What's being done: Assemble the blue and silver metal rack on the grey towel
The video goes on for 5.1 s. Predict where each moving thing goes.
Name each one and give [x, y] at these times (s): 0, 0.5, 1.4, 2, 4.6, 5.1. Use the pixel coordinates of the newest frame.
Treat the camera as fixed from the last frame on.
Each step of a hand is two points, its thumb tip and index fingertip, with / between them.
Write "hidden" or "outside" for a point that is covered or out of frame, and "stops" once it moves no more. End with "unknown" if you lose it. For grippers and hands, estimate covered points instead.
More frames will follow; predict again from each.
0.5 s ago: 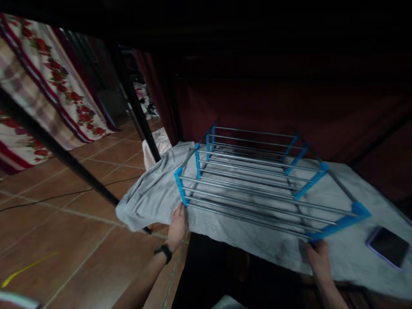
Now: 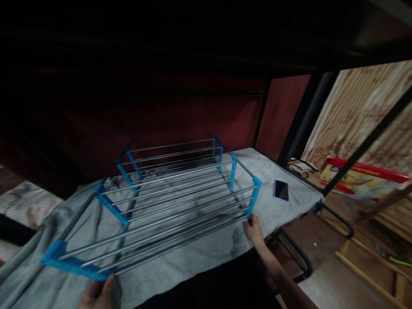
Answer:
blue and silver metal rack: [180, 196] [180, 194] [186, 195] [184, 195] [191, 202] [190, 205]
right hand: [247, 223]/[248, 214] [252, 224]/[251, 213] [253, 223]/[254, 214] [253, 221]/[254, 215] [255, 237]/[259, 228] [251, 249]/[258, 230]

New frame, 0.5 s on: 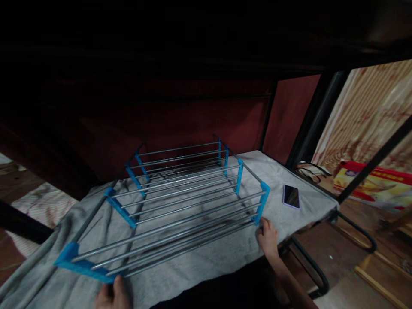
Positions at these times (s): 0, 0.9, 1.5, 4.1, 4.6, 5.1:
blue and silver metal rack: [187, 197] [192, 199] [190, 199] [197, 206] [196, 209] [189, 211]
left hand: [120, 277]/[120, 280] [119, 280]/[118, 284] [118, 280]/[119, 286] [122, 290]/[123, 290] [133, 306]/[123, 286] [87, 303]/[98, 286]
right hand: [261, 231]/[259, 220] [261, 230]/[262, 220] [261, 227]/[262, 221] [264, 245]/[267, 235] [259, 258]/[267, 238] [279, 201]/[275, 202]

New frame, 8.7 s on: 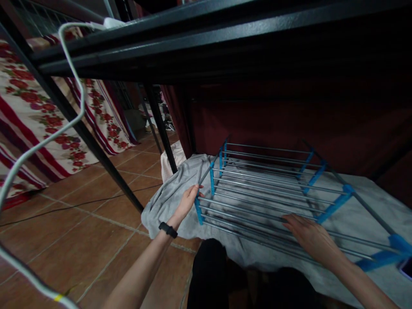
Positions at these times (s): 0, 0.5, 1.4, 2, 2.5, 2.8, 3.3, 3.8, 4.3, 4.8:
left hand: [199, 186]/[204, 188] [201, 192]/[199, 184] [199, 200]/[202, 193] [199, 200]/[202, 193] [199, 199]/[195, 183] stops

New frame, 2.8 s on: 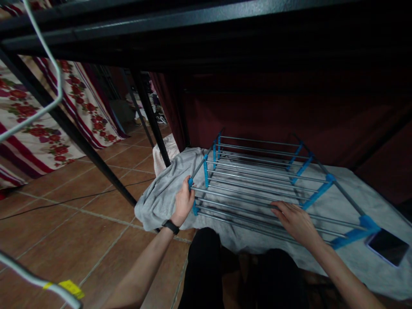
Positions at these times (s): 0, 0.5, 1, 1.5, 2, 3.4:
left hand: [192, 190]/[189, 176] [192, 191]/[188, 177] [191, 192]/[190, 178] [191, 192]/[190, 178] [191, 191]/[190, 178] [192, 191]/[193, 183]

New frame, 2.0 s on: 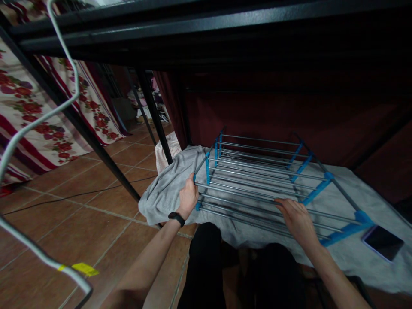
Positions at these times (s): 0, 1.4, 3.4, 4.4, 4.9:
blue and silver metal rack: [256, 185] [256, 181] [260, 177] [256, 178] [258, 182]
left hand: [194, 187]/[192, 174] [194, 187]/[196, 180] [197, 169]/[198, 173] [205, 202]/[203, 201] [201, 207]/[200, 205]

